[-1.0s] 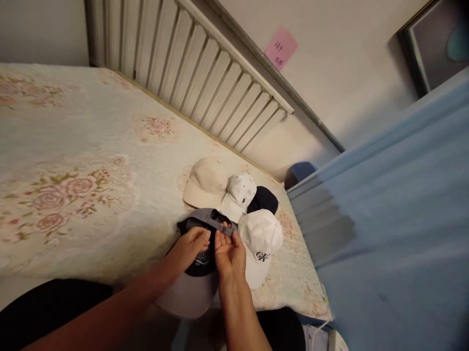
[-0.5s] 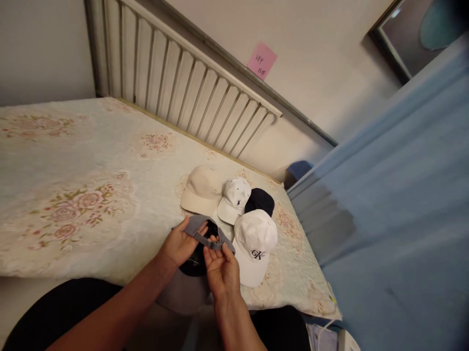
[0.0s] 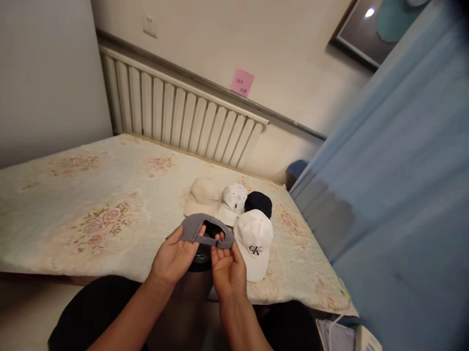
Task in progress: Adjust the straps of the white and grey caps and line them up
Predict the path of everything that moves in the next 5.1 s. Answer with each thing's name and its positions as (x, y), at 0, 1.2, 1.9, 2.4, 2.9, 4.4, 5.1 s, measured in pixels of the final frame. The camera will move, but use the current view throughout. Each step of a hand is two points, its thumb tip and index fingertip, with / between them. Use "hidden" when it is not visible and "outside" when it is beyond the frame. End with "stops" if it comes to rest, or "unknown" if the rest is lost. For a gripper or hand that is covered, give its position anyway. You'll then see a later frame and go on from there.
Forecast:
grey baseball cap: (204, 240) (210, 237) (210, 237) (212, 236) (213, 236) (226, 242) (210, 244)
left hand: (181, 227)/(192, 218) (183, 235)/(193, 222) (182, 235)/(193, 221) (180, 233)/(192, 219) (181, 231)/(193, 218) (199, 237)/(209, 226) (184, 234)/(193, 221)
right hand: (232, 242)/(228, 236) (240, 238)/(235, 232) (241, 238)/(236, 232) (238, 242)/(235, 234) (242, 241)/(237, 233) (227, 247)/(226, 233) (239, 246)/(236, 235)

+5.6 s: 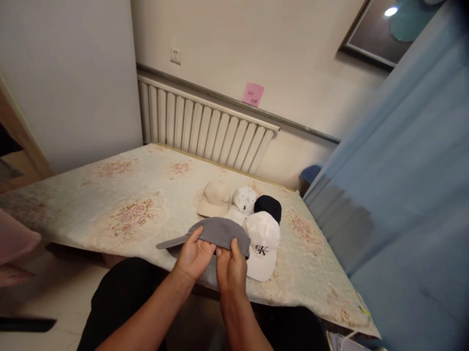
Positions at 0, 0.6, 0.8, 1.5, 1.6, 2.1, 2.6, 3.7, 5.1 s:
grey baseball cap: (216, 236) (218, 233) (219, 235) (219, 230) (218, 231) (219, 233) (219, 245) (218, 252) (212, 236)
left hand: (204, 228)/(211, 217) (207, 229)/(212, 218) (215, 233)/(223, 224) (212, 240)/(217, 222) (216, 242)/(221, 228) (208, 256)/(218, 230) (179, 227)/(209, 225) (200, 241)/(206, 228) (207, 231)/(210, 226)
right hand: (235, 237)/(234, 226) (236, 238)/(235, 226) (228, 239)/(227, 231) (237, 237)/(236, 230) (231, 237)/(231, 233) (241, 236)/(242, 230) (244, 237)/(241, 231) (245, 242)/(240, 236) (225, 253)/(227, 237)

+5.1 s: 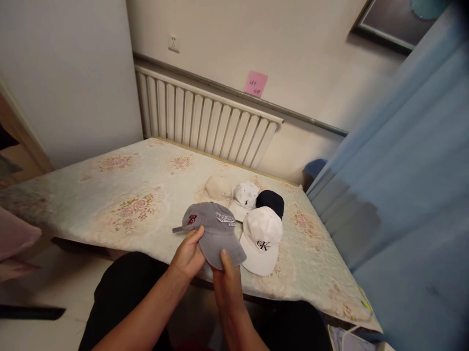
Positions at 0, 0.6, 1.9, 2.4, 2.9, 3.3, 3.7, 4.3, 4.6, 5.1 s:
grey baseball cap: (213, 232) (221, 232) (219, 235) (214, 236) (211, 235) (211, 236) (211, 235) (215, 241) (217, 240) (214, 237)
left hand: (207, 227)/(211, 221) (198, 225)/(207, 220) (203, 228)/(213, 219) (203, 226)/(213, 218) (204, 226)/(211, 219) (212, 230)/(218, 227) (204, 226)/(210, 224) (218, 234)/(220, 236) (212, 233)/(216, 229) (206, 229)/(214, 223)
right hand: (226, 250)/(228, 233) (213, 260)/(221, 245) (228, 256)/(235, 237) (231, 253)/(234, 238) (231, 254)/(234, 237) (227, 252)/(224, 236) (227, 252)/(220, 241) (224, 244)/(217, 235) (227, 243)/(219, 235) (228, 246)/(220, 236)

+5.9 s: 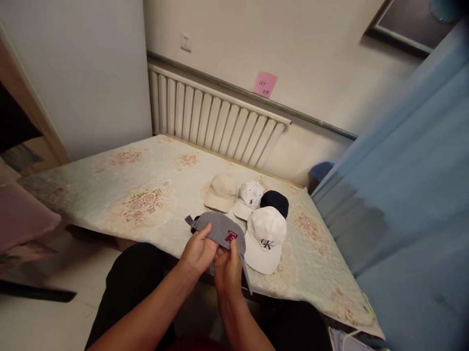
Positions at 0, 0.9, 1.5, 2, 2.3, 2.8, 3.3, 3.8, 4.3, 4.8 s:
grey baseball cap: (220, 232) (224, 234) (225, 237) (227, 239) (227, 241) (226, 245) (227, 245) (229, 246) stops
left hand: (212, 224)/(218, 216) (223, 230)/(226, 226) (223, 243)/(222, 225) (217, 233)/(222, 230) (218, 234)/(220, 235) (220, 236)/(219, 237) (222, 243)/(222, 254) (224, 247)/(229, 237) (222, 240)/(226, 244) (227, 246)/(222, 249)

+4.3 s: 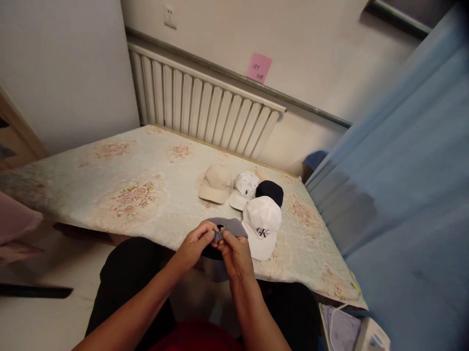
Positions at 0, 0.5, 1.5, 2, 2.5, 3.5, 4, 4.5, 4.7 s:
left hand: (216, 231)/(220, 235) (221, 237)/(216, 240) (221, 238)/(214, 239) (222, 238)/(214, 240) (222, 239)/(215, 240) (221, 240)/(215, 241) stops
right hand: (224, 230)/(222, 233) (223, 232)/(224, 234) (220, 236)/(221, 234) (220, 236)/(221, 234) (220, 237)/(221, 232) (218, 241)/(220, 237) stops

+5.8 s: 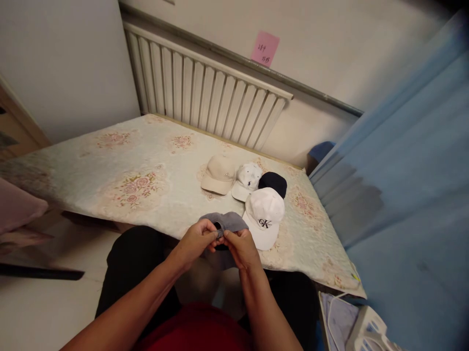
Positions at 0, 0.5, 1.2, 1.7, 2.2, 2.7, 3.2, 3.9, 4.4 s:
left hand: (221, 232)/(216, 234) (219, 230)/(217, 227) (217, 222)/(214, 218) (216, 224)/(213, 219) (215, 224)/(212, 220) (214, 224)/(208, 223) (215, 225)/(210, 227) stops
right hand: (222, 231)/(222, 235) (223, 228)/(221, 234) (217, 222)/(217, 222) (215, 223)/(215, 224) (215, 224)/(215, 225) (214, 226)/(215, 225) (216, 228)/(215, 223) (217, 224)/(216, 225) (216, 227)/(215, 225)

